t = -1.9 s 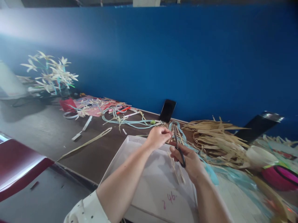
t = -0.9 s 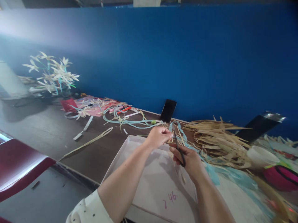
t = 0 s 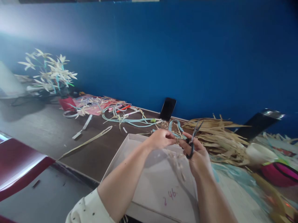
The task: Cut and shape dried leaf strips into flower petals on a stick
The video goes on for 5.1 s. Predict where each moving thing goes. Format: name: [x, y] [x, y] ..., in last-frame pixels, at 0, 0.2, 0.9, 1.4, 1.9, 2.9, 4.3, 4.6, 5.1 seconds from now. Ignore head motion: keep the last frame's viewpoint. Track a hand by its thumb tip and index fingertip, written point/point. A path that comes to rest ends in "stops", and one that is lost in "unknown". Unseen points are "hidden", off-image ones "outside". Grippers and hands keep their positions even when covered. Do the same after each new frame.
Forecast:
black-handled scissors: [192, 140] [192, 140] [180, 143] [177, 145] [177, 145] [192, 141] [191, 140] [194, 140] [220, 144]
small dried leaf piece: [177, 141] [178, 143] [173, 130] [171, 129] [171, 128] [178, 141] [178, 138] [175, 137] [175, 159]
left hand: [177, 141]/[176, 142] [179, 144]/[176, 145] [172, 128]/[172, 131] [171, 126]/[170, 129] [170, 127]/[169, 129] [179, 139]/[176, 139] [175, 131]/[174, 134] [174, 130]/[173, 134] [181, 152]/[180, 158]
right hand: [181, 141]/[184, 133] [182, 142]/[183, 134] [176, 144]/[173, 140] [173, 147]/[168, 143] [172, 147]/[168, 144] [181, 142]/[182, 134] [181, 143]/[181, 135] [185, 140]/[186, 134] [206, 139]/[211, 135]

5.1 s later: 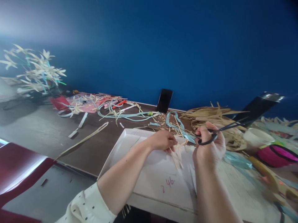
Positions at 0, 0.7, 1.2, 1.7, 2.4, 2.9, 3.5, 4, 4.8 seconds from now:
black-handled scissors: [216, 131] [214, 131] [213, 131] [212, 131] [209, 130] [199, 130] [190, 129] stops
small dried leaf piece: hidden hidden hidden hidden [178, 148] [181, 138] [178, 132] stops
left hand: [177, 142]/[177, 148] [165, 147]/[167, 148] [166, 143]/[166, 144] [167, 143]/[167, 144] [169, 154]/[170, 152] [176, 133]/[174, 134] [177, 133]/[175, 133] [176, 137]/[177, 134] [176, 137]/[174, 136]
right hand: [202, 127]/[207, 123] [201, 126]/[204, 123] [200, 127]/[203, 123] [199, 127]/[202, 123] [197, 127]/[200, 123] [188, 128]/[190, 124] [179, 131]/[181, 124] stops

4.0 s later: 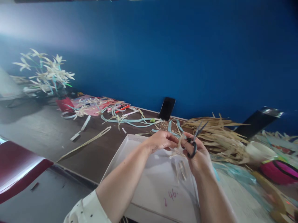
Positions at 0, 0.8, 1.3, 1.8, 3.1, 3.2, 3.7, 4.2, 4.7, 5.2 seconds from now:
black-handled scissors: [194, 140] [193, 139] [191, 139] [178, 145] [174, 146] stops
small dried leaf piece: [180, 142] [180, 141] [179, 141] [170, 127] [168, 124] [169, 124] [168, 123] [168, 124] [171, 127] [171, 127]
left hand: [179, 146]/[180, 143] [180, 146]/[177, 145] [180, 141]/[177, 141] [170, 127]/[169, 127] [168, 125]/[168, 126] [168, 125]/[168, 126] [168, 124]/[168, 126] [169, 125]/[168, 127] [172, 128]/[171, 130] [173, 128]/[171, 130]
right hand: [183, 140]/[185, 133] [182, 141]/[185, 133] [180, 142]/[183, 134] [172, 146]/[169, 140] [168, 149]/[165, 143] [168, 149]/[166, 143] stops

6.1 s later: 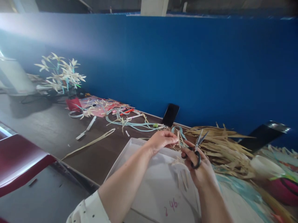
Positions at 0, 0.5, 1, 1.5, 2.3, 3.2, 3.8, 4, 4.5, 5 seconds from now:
black-handled scissors: [196, 149] [194, 150] [195, 149] [215, 152] [216, 152] [200, 149] [196, 148] [196, 149] [199, 149] [200, 149]
small dried leaf piece: [180, 140] [182, 143] [182, 139] [183, 158] hidden hidden hidden hidden hidden hidden
left hand: [179, 139]/[177, 140] [181, 141]/[180, 142] [180, 138]/[177, 141] [179, 156]/[176, 159] [178, 157]/[177, 158] [184, 151]/[182, 151] [183, 145]/[182, 146] [184, 147]/[183, 146] [185, 151]/[182, 151] [188, 154]/[184, 152]
right hand: [185, 148]/[186, 141] [183, 151]/[184, 142] [185, 149]/[187, 142] [203, 147]/[206, 143] [204, 147]/[207, 143] [187, 148]/[192, 142] [184, 149]/[187, 143] [185, 148]/[187, 143] [186, 148]/[190, 142] [190, 147]/[191, 142]

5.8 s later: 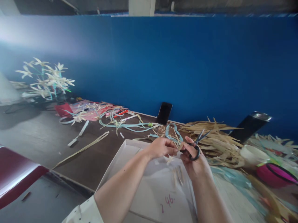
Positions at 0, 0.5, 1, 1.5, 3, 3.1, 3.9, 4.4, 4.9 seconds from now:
black-handled scissors: [196, 144] [196, 144] [195, 144] [194, 144] [171, 149] stops
small dried leaf piece: [180, 149] [180, 148] [180, 148] [179, 147] [167, 132] stops
left hand: [180, 151]/[177, 152] [179, 151]/[177, 152] [181, 150]/[178, 151] [181, 148]/[178, 149] [168, 134]/[168, 133] stops
right hand: [185, 143]/[187, 138] [185, 144]/[187, 137] [184, 143]/[186, 137] [183, 143]/[185, 137] [164, 150]/[162, 144] [164, 150]/[163, 145] [164, 151]/[163, 146] stops

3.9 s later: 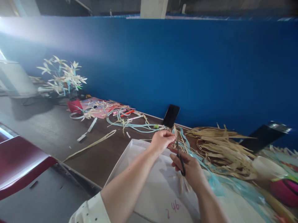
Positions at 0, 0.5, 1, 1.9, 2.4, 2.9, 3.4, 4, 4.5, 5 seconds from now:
black-handled scissors: [179, 154] [179, 154] [179, 154] [181, 153] [182, 152] [183, 152] [183, 152] [183, 153] [189, 150] [202, 150]
small dried leaf piece: [176, 134] [175, 134] [175, 134] [180, 140] [180, 139] [180, 139] [177, 137] [172, 133] [173, 133] [182, 147]
left hand: [177, 137]/[175, 137] [176, 138]/[175, 137] [176, 138]/[175, 138] [181, 144]/[178, 143] [180, 144]/[178, 143] [179, 142]/[177, 141] [176, 138]/[174, 139] [173, 133]/[170, 135] [174, 133]/[172, 136] [184, 145]/[181, 148]
right hand: [172, 155]/[170, 149] [172, 155]/[170, 150] [172, 156]/[170, 151] [175, 153]/[173, 149] [176, 153]/[173, 149] [177, 153]/[174, 149] [177, 153]/[174, 149] [177, 153]/[174, 151] [181, 150]/[180, 146] [191, 148]/[194, 142]

